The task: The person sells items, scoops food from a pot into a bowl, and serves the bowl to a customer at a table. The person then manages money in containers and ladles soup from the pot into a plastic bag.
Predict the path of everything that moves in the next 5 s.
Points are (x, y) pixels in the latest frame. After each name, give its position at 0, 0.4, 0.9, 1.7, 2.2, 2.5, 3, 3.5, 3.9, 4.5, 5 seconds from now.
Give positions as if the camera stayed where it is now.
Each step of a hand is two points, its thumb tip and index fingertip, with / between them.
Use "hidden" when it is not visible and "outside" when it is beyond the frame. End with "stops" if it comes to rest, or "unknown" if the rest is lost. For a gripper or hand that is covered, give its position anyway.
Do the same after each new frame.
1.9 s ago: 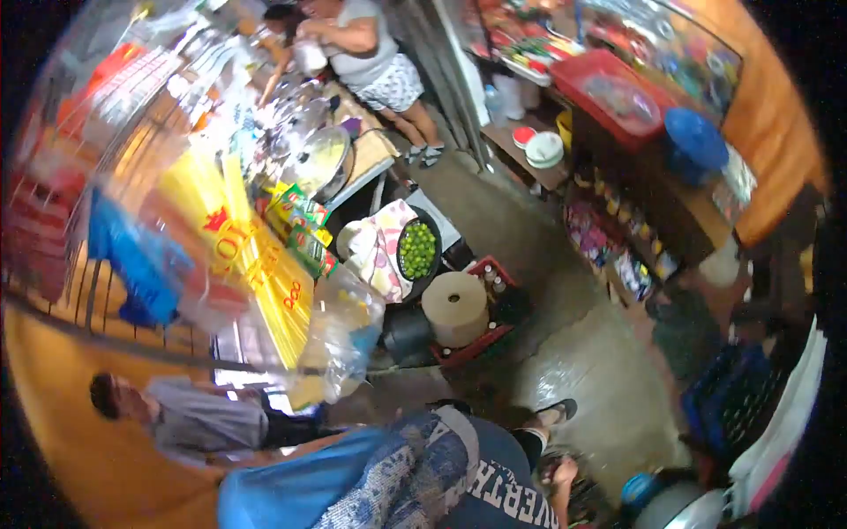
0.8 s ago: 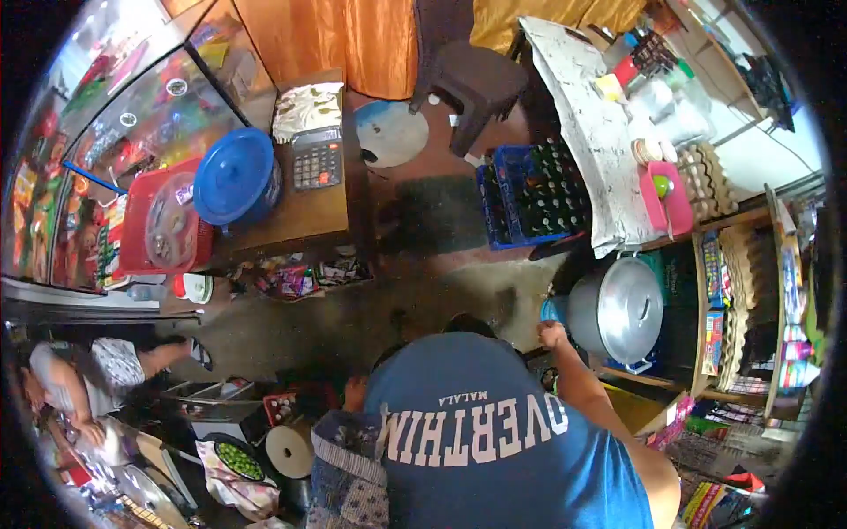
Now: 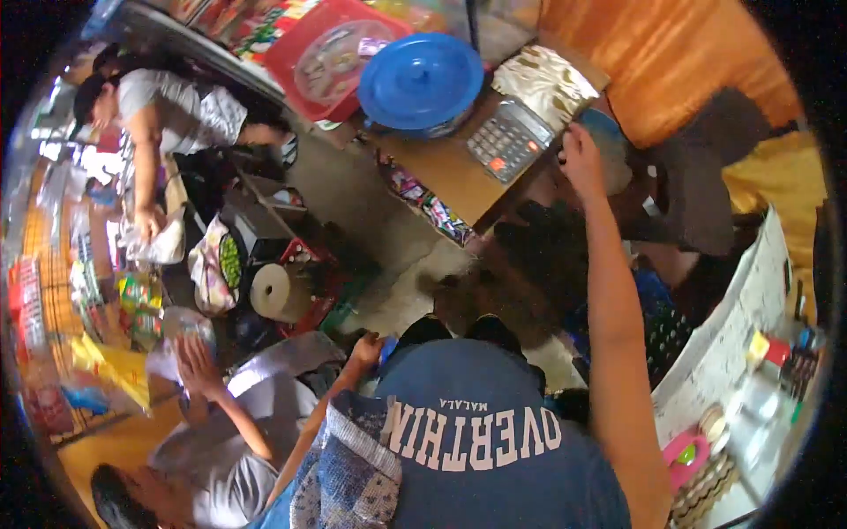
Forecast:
cream patterned cloth: (543, 82) (541, 81) (567, 188) (469, 180) (570, 62) stops
blue plastic bucket lid: (421, 79) (421, 79) (421, 79) (421, 79) (421, 79) (421, 79) (597, 22) (414, 77) (292, 37) (330, 37) (330, 37)
purple banknotes: (372, 46) (372, 46) (372, 46) (372, 46) (371, 45) (387, 53) (404, 76) (420, 86) (432, 93) (453, 116) (445, 90)
left hand: (384, 337)/(379, 337) (401, 346)/(394, 343) (438, 272)/(429, 239) (440, 195)/(469, 175) (357, 48)/(351, 38) (364, 41)/(359, 31) (347, 51)/(340, 37) (342, 84)/(337, 73) (267, 43)/(266, 45) (304, 135)/(296, 133) (300, 89)/(293, 97)
right hand: (567, 139)/(564, 131) (544, 89)/(544, 74) (568, 182)/(556, 176) (460, 216)/(469, 177) (501, 69)/(520, 59) (468, 72)/(481, 71) (653, 52)/(694, 68) (454, 61)/(469, 48) (407, 76)/(404, 42) (431, 99)/(424, 87) (460, 110)/(471, 89)

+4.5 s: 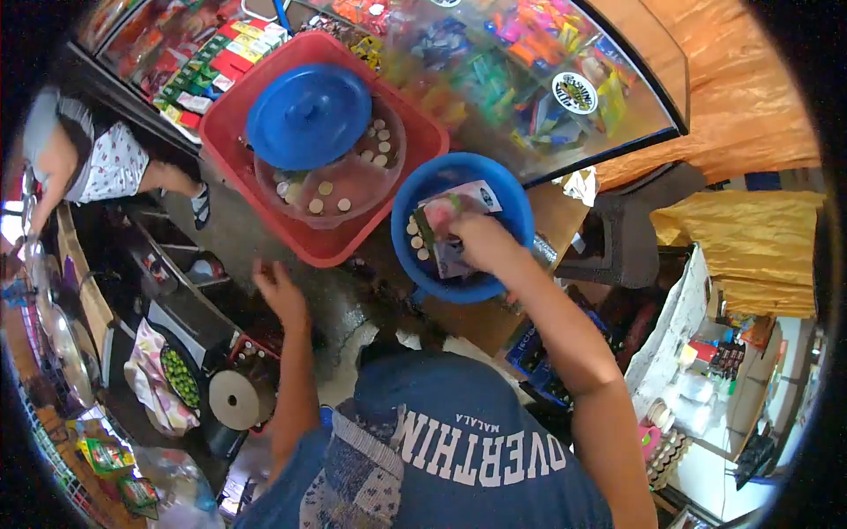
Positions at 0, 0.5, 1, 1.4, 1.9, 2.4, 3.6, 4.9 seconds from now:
blue plastic bucket lid: (308, 116) (308, 116) (309, 119) (447, 183) (600, 354) hidden hidden hidden
purple banknotes: (453, 227) (476, 225) (468, 220) (468, 220) hidden hidden hidden hidden
large aluminum pot lid: hidden (551, 487) (551, 487) (551, 487) (551, 487) (551, 487) outside outside
left hand: (283, 265)/(265, 257) (309, 237)/(286, 237) (334, 162)/(324, 117) (443, 242)/(468, 206) (573, 345)/(585, 328) (682, 437)/(682, 434) (728, 402)/(732, 394) (687, 453)/(682, 444)
right hand: (465, 241)/(450, 218) (547, 313)/(558, 289) (546, 410)/(551, 403) (546, 416)/(550, 411) (581, 459)/(583, 453) (565, 507)/(564, 506) outside (655, 487)/(654, 483)

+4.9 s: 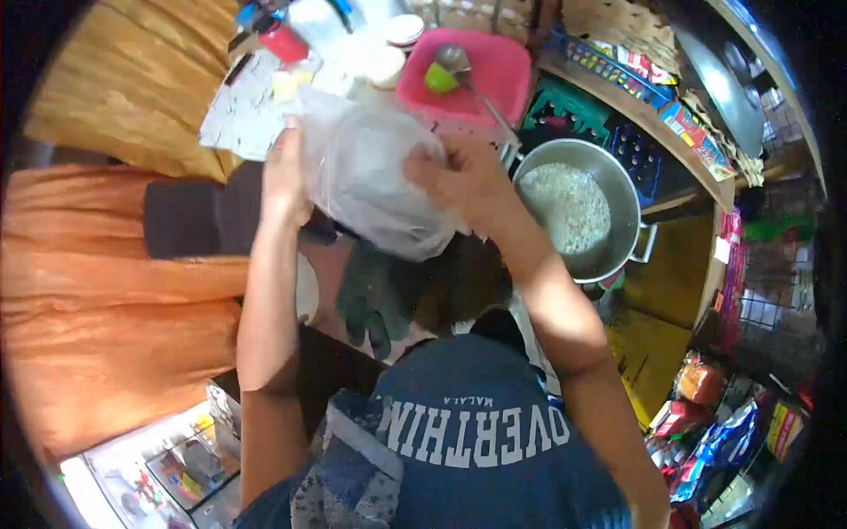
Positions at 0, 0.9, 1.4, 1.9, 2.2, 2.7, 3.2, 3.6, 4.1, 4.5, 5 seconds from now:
clear plastic bag: (375, 172) (366, 277) (384, 289) (511, 230) (573, 195) (564, 178) (602, 185) (594, 205) (589, 183) (572, 174) (606, 186)
green plastic scoop: (442, 78) (428, 90) (435, 89) (596, 216) (583, 219) (604, 205) (616, 214) (615, 205) (615, 206) (565, 229) (637, 204)
left hand: (287, 119)/(302, 122) (334, 271)/(330, 272) (367, 288)/(375, 284) (524, 249)/(533, 225) (562, 206)/(567, 182) (559, 189)/(571, 167) (614, 222)/(621, 197) (589, 207)/(600, 191) (576, 189)/(586, 171) (558, 175)/(565, 149) (594, 189)/(601, 158)
right hand: (411, 166)/(415, 159) (427, 71)/(424, 63) (474, 87)/(468, 84) (601, 227)/(603, 229) (580, 234)/(582, 234) (610, 225)/(606, 227) (629, 232)/(626, 236) (614, 226)/(617, 229) (624, 221)/(624, 226) (574, 233)/(574, 236) (649, 224)/(645, 233)

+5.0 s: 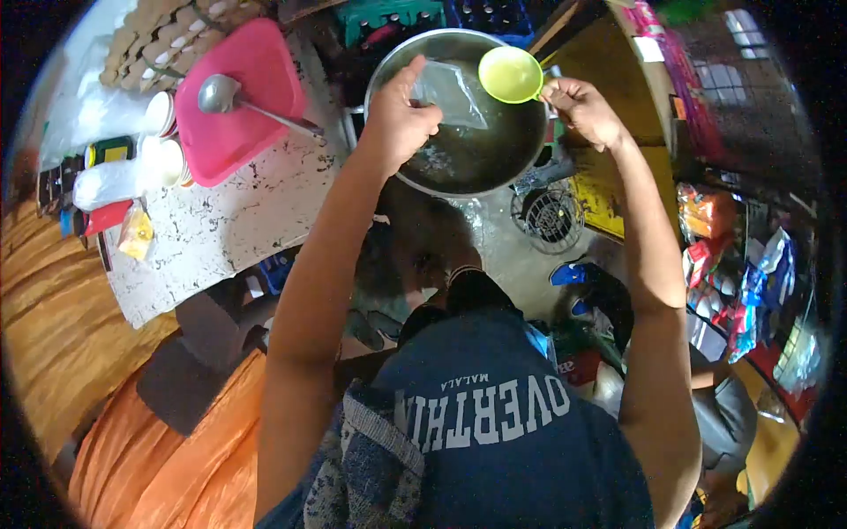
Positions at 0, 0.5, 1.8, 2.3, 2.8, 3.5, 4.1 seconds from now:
large aluminum pot lid: hidden hidden hidden (578, 10) (454, 122) stops
clear plastic bag: (450, 93) (449, 79) (196, 334) (213, 348) (229, 361) (226, 387) (306, 462)
green plastic scoop: (510, 74) (480, 71) (217, 131) stops
left hand: (436, 112)/(420, 64) (461, 105)/(440, 48) (207, 378)/(190, 348) (209, 403)/(184, 373) (226, 423)/(199, 394) (245, 420)/(211, 393) (278, 478)/(261, 452)
right hand: (541, 91)/(543, 104) (499, 119)/(512, 113) unknown

